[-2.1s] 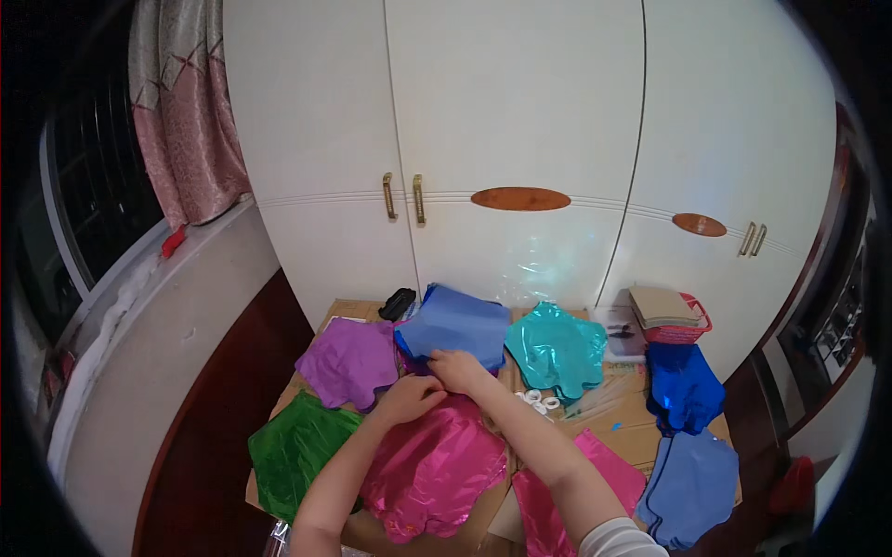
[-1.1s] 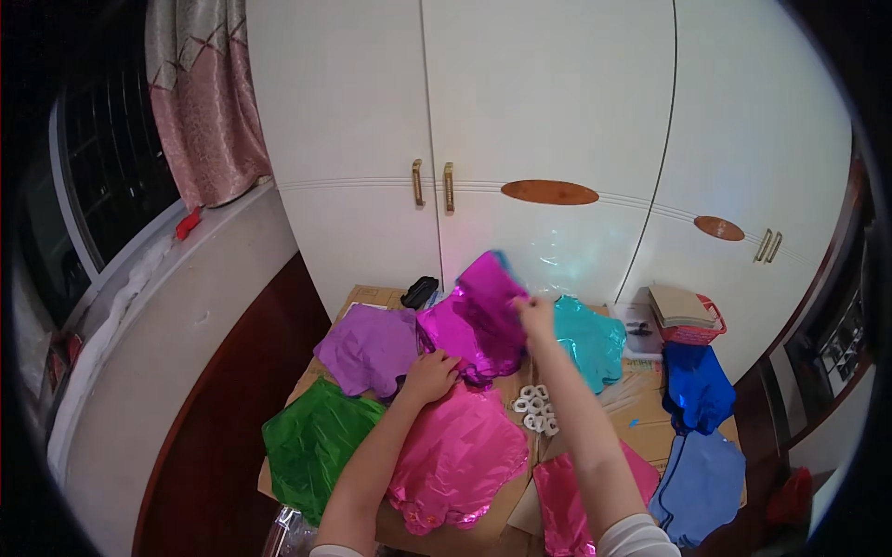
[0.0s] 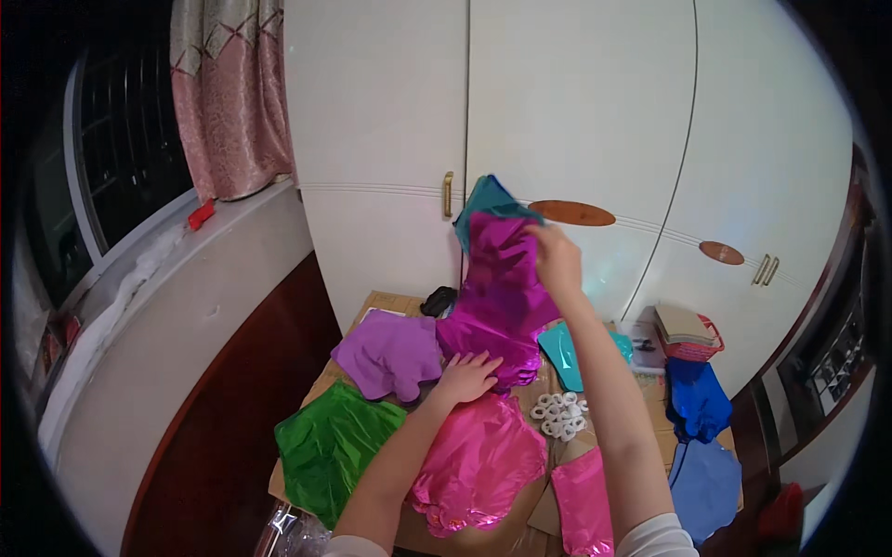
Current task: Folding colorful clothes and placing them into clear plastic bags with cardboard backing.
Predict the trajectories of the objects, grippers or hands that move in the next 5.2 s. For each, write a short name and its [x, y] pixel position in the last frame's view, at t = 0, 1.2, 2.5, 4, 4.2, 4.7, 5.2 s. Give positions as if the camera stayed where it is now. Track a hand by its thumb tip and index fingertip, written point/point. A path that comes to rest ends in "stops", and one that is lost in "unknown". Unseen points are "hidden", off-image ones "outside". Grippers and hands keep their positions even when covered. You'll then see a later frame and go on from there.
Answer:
stack of colorful shell-shaped foil sheets, light blue and pink outside: [499, 251] [386, 348] [455, 247] [343, 447] [347, 447] [407, 366] [668, 455]
left hand: [493, 380]/[496, 357] [369, 439]/[361, 416] [377, 397]/[371, 388] [300, 497]/[297, 486] [301, 494]/[298, 486] [324, 501]/[315, 482] [485, 527]/[484, 504]
right hand: [542, 243]/[531, 227] [382, 398]/[383, 395] [471, 267]/[477, 265] [308, 495]/[320, 486] [309, 488]/[321, 480] [446, 358]/[450, 351] outside/[637, 553]

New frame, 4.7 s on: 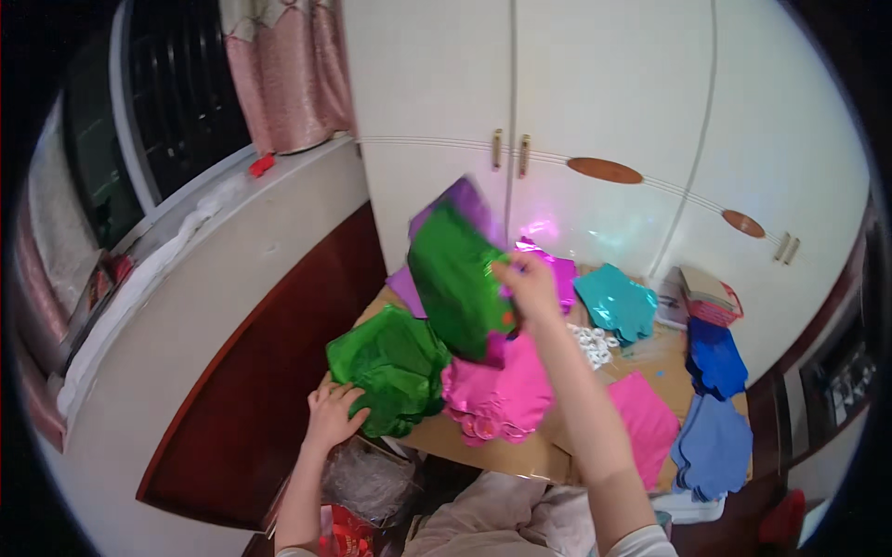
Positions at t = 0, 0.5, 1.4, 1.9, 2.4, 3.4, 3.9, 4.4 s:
stack of colorful shell-shaped foil sheets, light blue and pink outside: [460, 272] [678, 356] [620, 430] [609, 424] [596, 457] stops
left hand: [366, 412]/[360, 394] [514, 433]/[515, 410] [585, 398]/[569, 389] [553, 494]/[553, 492] [575, 504]/[585, 507] [557, 515]/[568, 522] [554, 497]/[570, 514] [558, 494]/[579, 515]
right hand: [492, 265]/[496, 261] [647, 461]/[652, 452] [633, 476]/[650, 453] [649, 410]/[662, 390] [642, 445]/[655, 417] [622, 393]/[615, 386] [608, 392]/[608, 394] [623, 393]/[626, 392]

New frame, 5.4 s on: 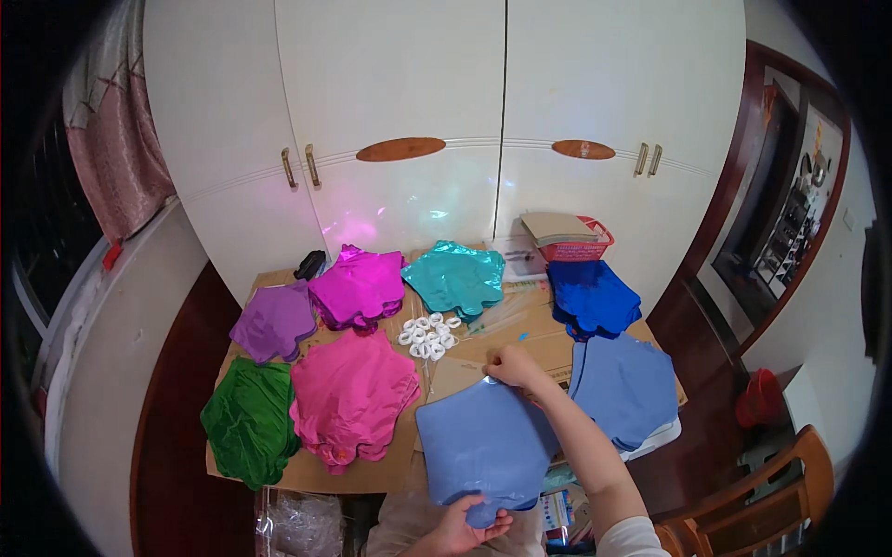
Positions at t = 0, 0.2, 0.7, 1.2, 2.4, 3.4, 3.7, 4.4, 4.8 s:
stack of colorful shell-shaped foil sheets, light blue and pink outside: [484, 444] [485, 442] [488, 428] [491, 421] [508, 423] stops
left hand: [479, 495]/[499, 503] [485, 497]/[498, 501] [503, 481]/[510, 485] [504, 483]/[512, 484] [479, 439]/[467, 441] [478, 459]/[477, 402] [484, 461]/[480, 401] [476, 434]/[472, 387] [483, 462]/[490, 408]
right hand: [485, 370]/[493, 367] [485, 368]/[492, 366] [488, 348]/[493, 339] [487, 414]/[485, 397] [477, 435]/[474, 404] [494, 402]/[503, 403] [498, 401]/[503, 399] [491, 454]/[492, 437] [496, 454]/[496, 433]

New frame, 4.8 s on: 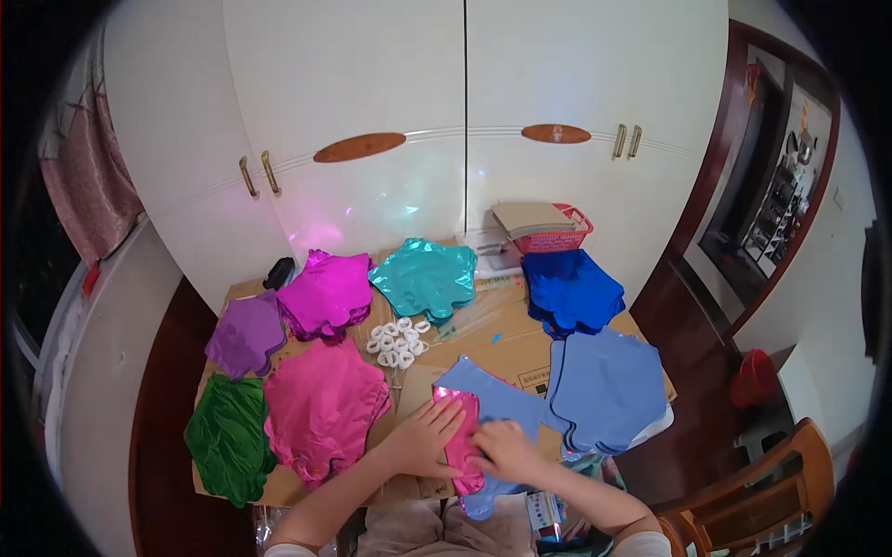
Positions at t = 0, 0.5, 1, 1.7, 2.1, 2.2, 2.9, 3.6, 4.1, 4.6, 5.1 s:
stack of colorful shell-shaped foil sheets, light blue and pink outside: [486, 429] [485, 429] [477, 426] [469, 419] [467, 419] [468, 419] [465, 417] [470, 428] [470, 423] stops
left hand: [461, 471]/[465, 415] [469, 483]/[473, 419] [472, 476]/[471, 412] [453, 411]/[446, 403] [445, 407]/[444, 400] [443, 409]/[444, 398] [479, 431]/[493, 413] [470, 408]/[476, 376] [468, 398]/[473, 367] [468, 397]/[469, 361] [451, 373]/[443, 343]
right hand: [474, 462]/[472, 441] [487, 399]/[489, 383] [499, 419]/[505, 393] [469, 445]/[475, 416] [467, 449]/[466, 423] [468, 451]/[464, 424] [466, 461]/[462, 436] [497, 492]/[487, 468] [489, 435]/[482, 407] [492, 460]/[492, 442] [476, 443]/[474, 427]

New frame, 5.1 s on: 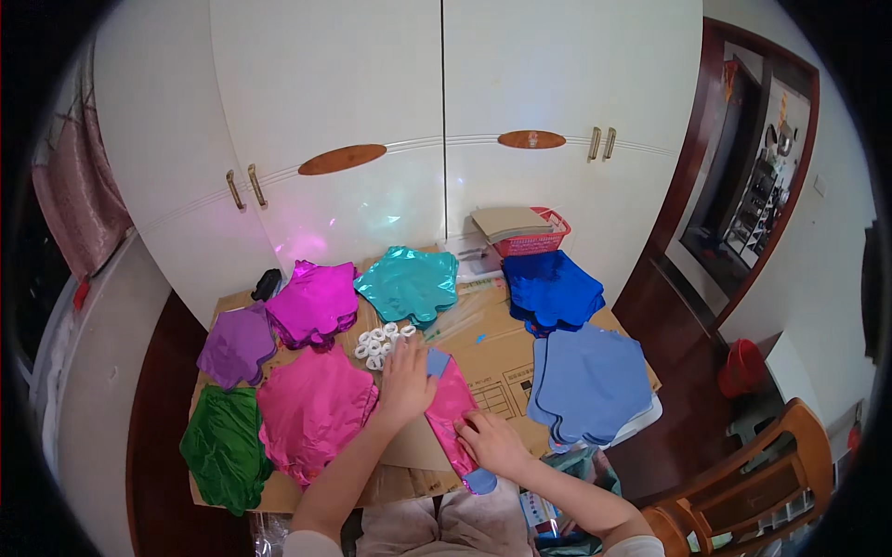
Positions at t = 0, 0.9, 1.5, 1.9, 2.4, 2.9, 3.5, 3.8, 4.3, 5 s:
stack of colorful shell-shaped foil sheets, light blue and pink outside: [454, 416] [452, 418] [450, 418] [447, 418] [452, 419] [449, 410] [455, 427] [459, 429] [462, 434] [449, 410]
left hand: [435, 375]/[426, 345] [452, 416]/[431, 384] [427, 404]/[410, 371] [430, 400]/[416, 387] [435, 422]/[421, 415] [429, 409]/[418, 402] [425, 417]/[428, 410] [424, 421]/[438, 408] [426, 421]/[439, 410] [439, 410]/[434, 396]
right hand: [464, 441]/[461, 425] [465, 445]/[450, 426] [463, 443]/[446, 424] [463, 443]/[445, 425] [463, 446]/[446, 427] [455, 427]/[443, 410] [459, 423]/[461, 401] [471, 427]/[465, 400] [477, 421]/[457, 394] [466, 428]/[453, 418]

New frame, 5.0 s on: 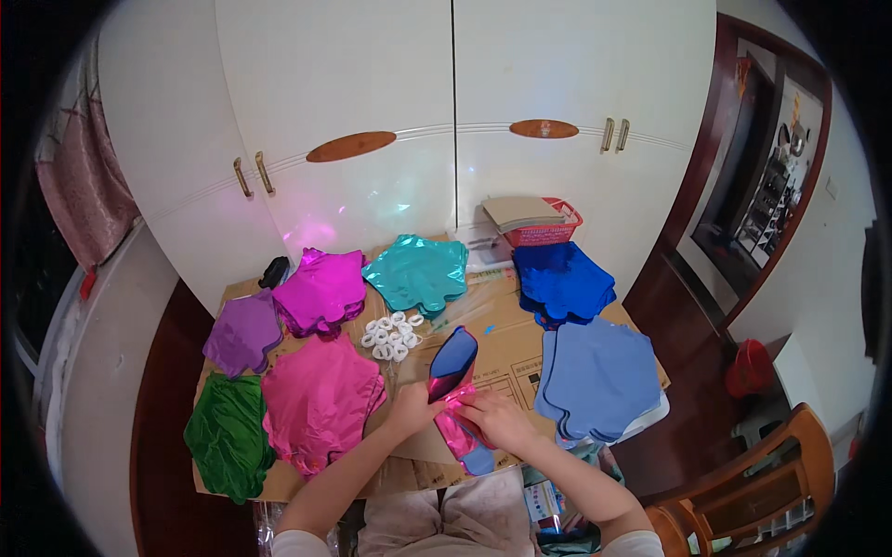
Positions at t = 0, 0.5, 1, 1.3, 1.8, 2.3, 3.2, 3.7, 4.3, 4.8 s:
stack of colorful shell-shaped foil sheets, light blue and pink outside: [457, 401] [462, 415] [470, 424] [471, 427] [473, 430] [480, 431] [447, 400] [467, 427] [471, 431] [475, 435]
left hand: [447, 402]/[443, 387] [436, 410]/[431, 404] [440, 423]/[447, 412] [440, 423]/[443, 417] [442, 431]/[446, 416] [448, 439]/[453, 419] [438, 410]/[431, 399] [440, 421]/[443, 410] [437, 428]/[448, 413] [434, 435]/[444, 413]
right hand: [474, 421]/[460, 410] [472, 420]/[462, 408] [482, 419]/[478, 393] [478, 399]/[466, 379] [476, 401]/[464, 393] [481, 409]/[463, 394] [466, 436]/[461, 411] [471, 449]/[464, 425] [485, 455]/[474, 433] [485, 418]/[464, 404]

